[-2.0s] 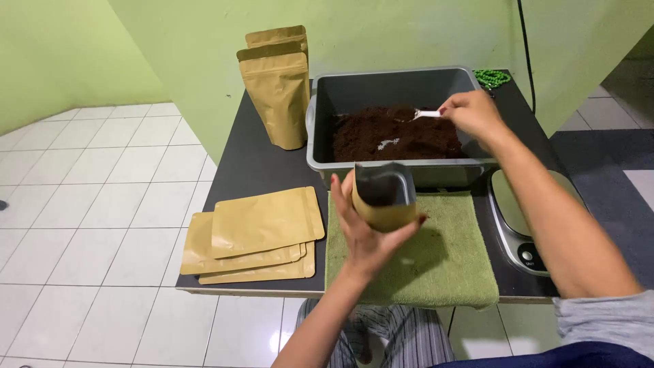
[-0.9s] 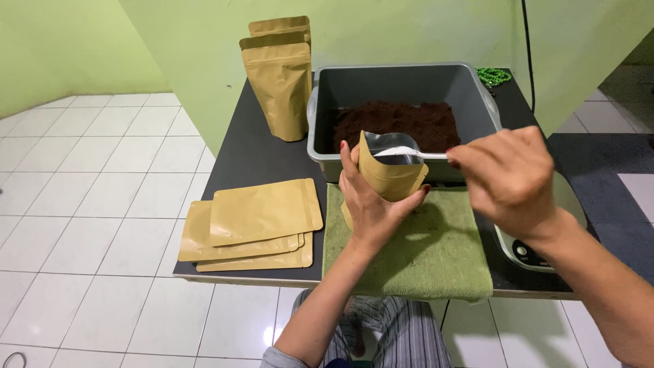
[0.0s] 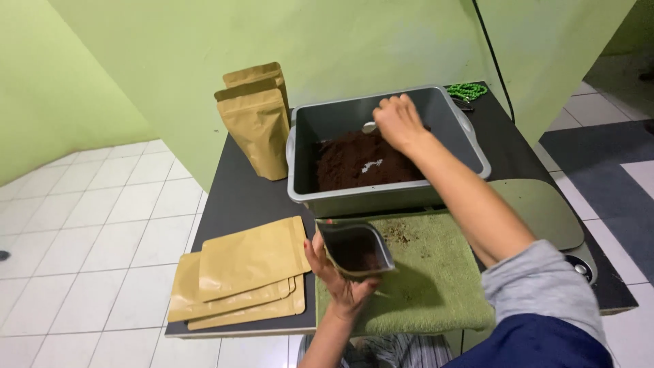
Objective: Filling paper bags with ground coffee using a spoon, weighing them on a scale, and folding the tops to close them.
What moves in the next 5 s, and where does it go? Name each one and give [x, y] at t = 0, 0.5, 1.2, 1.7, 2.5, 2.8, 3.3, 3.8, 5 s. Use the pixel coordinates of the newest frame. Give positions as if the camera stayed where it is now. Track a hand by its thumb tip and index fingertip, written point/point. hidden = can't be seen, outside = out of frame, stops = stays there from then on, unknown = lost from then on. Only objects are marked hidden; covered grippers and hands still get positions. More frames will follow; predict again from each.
open brown paper pouch: [357, 255] [357, 264] [359, 261] [360, 260] [362, 258] [360, 258] [360, 257] [358, 235] [390, 240]
white plastic spoon: [374, 125] [322, 161] [349, 133] [390, 142] [382, 161] [373, 175] [403, 151] [419, 154] [419, 154]
left hand: [375, 280]/[305, 243] [360, 291]/[306, 249] [363, 289]/[312, 247] [367, 288]/[315, 247] [371, 285]/[316, 247] [368, 287]/[314, 247] [368, 285]/[316, 245] [329, 263]/[322, 222] [361, 265]/[355, 249]
right hand: [392, 123]/[387, 120] [343, 146]/[328, 150] [371, 131]/[360, 124] [413, 137]/[401, 133] [404, 144]/[392, 149] [396, 160]/[388, 170] [429, 143]/[418, 144] [474, 189]/[463, 180] [423, 262]/[421, 250]

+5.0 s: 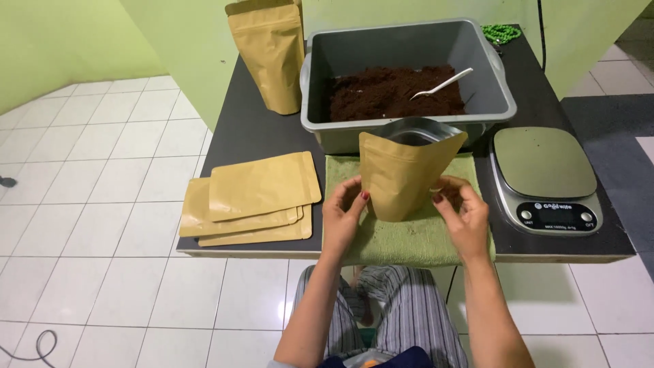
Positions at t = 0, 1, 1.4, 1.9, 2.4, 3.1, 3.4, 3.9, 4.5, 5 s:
open brown paper pouch: [404, 171] [405, 179] [407, 178] [410, 185] [410, 185] [412, 190] [405, 183] [406, 183] [412, 185] [413, 183]
left hand: [372, 193]/[367, 178] [364, 197]/[370, 194] [363, 194]/[367, 186] [369, 196]/[373, 194] [369, 195]/[371, 196] [369, 196]/[372, 198] [366, 196]/[367, 190] [365, 197]/[368, 196] stops
right hand: [434, 193]/[434, 182] [425, 212]/[424, 205] [427, 204]/[428, 203] [429, 208]/[430, 204] [430, 205]/[430, 204] [440, 206]/[438, 210] [441, 202]/[437, 198] [426, 204]/[427, 208] [431, 205]/[431, 208] [430, 206]/[433, 209]

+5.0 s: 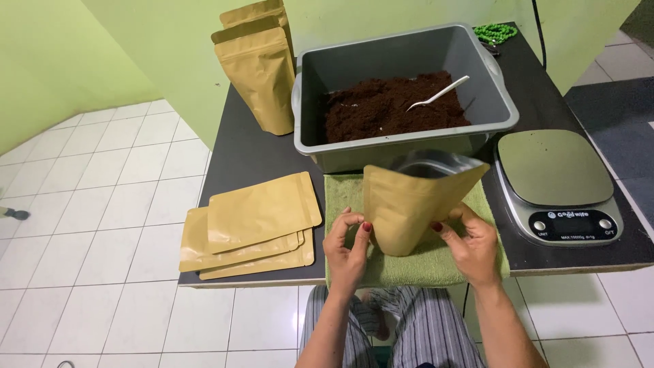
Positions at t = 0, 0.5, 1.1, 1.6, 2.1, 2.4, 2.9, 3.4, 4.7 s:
open brown paper pouch: [413, 202] [410, 207] [415, 211] [412, 212] [404, 216] [405, 212] [399, 207] stops
left hand: [368, 221]/[370, 222] [369, 224]/[370, 223] [369, 220]/[370, 222] [370, 213]/[372, 213] [362, 211]/[364, 208] [360, 205]/[364, 205] [363, 224]/[365, 222] [361, 225]/[359, 216] [363, 225]/[368, 227]
right hand: [434, 225]/[436, 228] [431, 226]/[431, 228] [446, 223]/[442, 228] [449, 207]/[445, 206] [452, 201]/[448, 199] [453, 194]/[446, 193] [427, 223]/[426, 223] [438, 217]/[434, 217] [429, 227]/[428, 225]

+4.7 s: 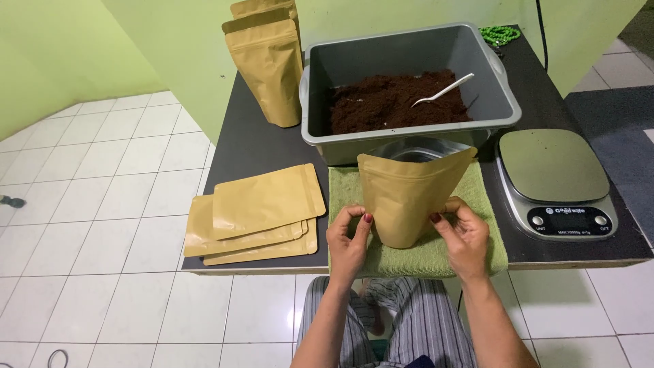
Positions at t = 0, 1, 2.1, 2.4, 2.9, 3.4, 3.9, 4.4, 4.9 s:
open brown paper pouch: [408, 194] [411, 197] [406, 198] [409, 203] [408, 203] [409, 205] [408, 208] [409, 206] [407, 197]
right hand: [431, 216]/[430, 214] [435, 215]/[436, 209] [428, 221]/[429, 219] [441, 217]/[439, 215] [433, 219]/[433, 219] [432, 225]/[429, 218] [434, 224]/[433, 219] [435, 223]/[434, 220] [438, 202]/[437, 203]

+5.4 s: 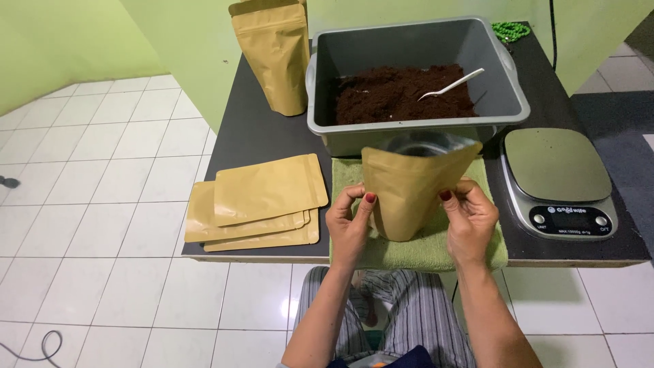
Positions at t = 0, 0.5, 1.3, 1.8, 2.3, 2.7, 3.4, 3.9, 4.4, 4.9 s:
open brown paper pouch: [412, 187] [410, 190] [414, 190] [411, 188] [412, 201] [408, 196] [417, 201] [415, 202] [415, 197] [413, 195]
left hand: [371, 193]/[374, 193] [374, 190]/[375, 190] [375, 204]/[374, 201] [370, 212]/[371, 213] [366, 221]/[367, 216] [366, 222]/[367, 225] [372, 221]/[374, 222] [374, 203]/[377, 200] [374, 191]/[375, 186] [372, 202]/[374, 199]
right hand: [444, 187]/[442, 189] [449, 186]/[444, 187] [440, 200]/[436, 202] [430, 213]/[429, 212] [430, 221]/[431, 218] [431, 218]/[430, 220] [446, 216]/[444, 218] [456, 198]/[454, 200] [464, 186]/[462, 185] [450, 202]/[447, 202]

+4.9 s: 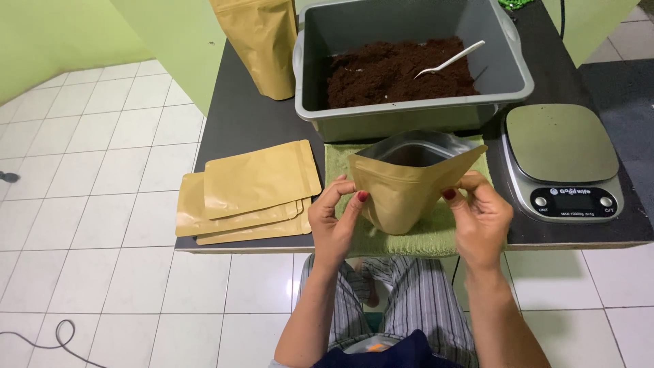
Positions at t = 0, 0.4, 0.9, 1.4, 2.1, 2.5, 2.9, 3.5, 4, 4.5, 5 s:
open brown paper pouch: [407, 182] [413, 188] [419, 186] [442, 148] [627, 85] [612, 89] stops
left hand: [364, 190]/[366, 187] [372, 200]/[372, 201] [383, 208]/[382, 205] [402, 181]/[403, 183] [553, 121]/[556, 121] [519, 163]/[528, 137] [367, 197]/[369, 197] [386, 202]/[382, 208] [386, 201]/[381, 206] [387, 198]/[384, 202] [386, 196]/[381, 201]
right hand: [446, 188]/[444, 188] [443, 199]/[441, 200] [443, 206]/[441, 205] [457, 217]/[457, 219] [468, 217]/[468, 217] [473, 218]/[470, 221] [458, 207]/[460, 213] [444, 196]/[456, 202] [443, 194]/[455, 199] [443, 195]/[456, 197] [445, 193]/[460, 194]

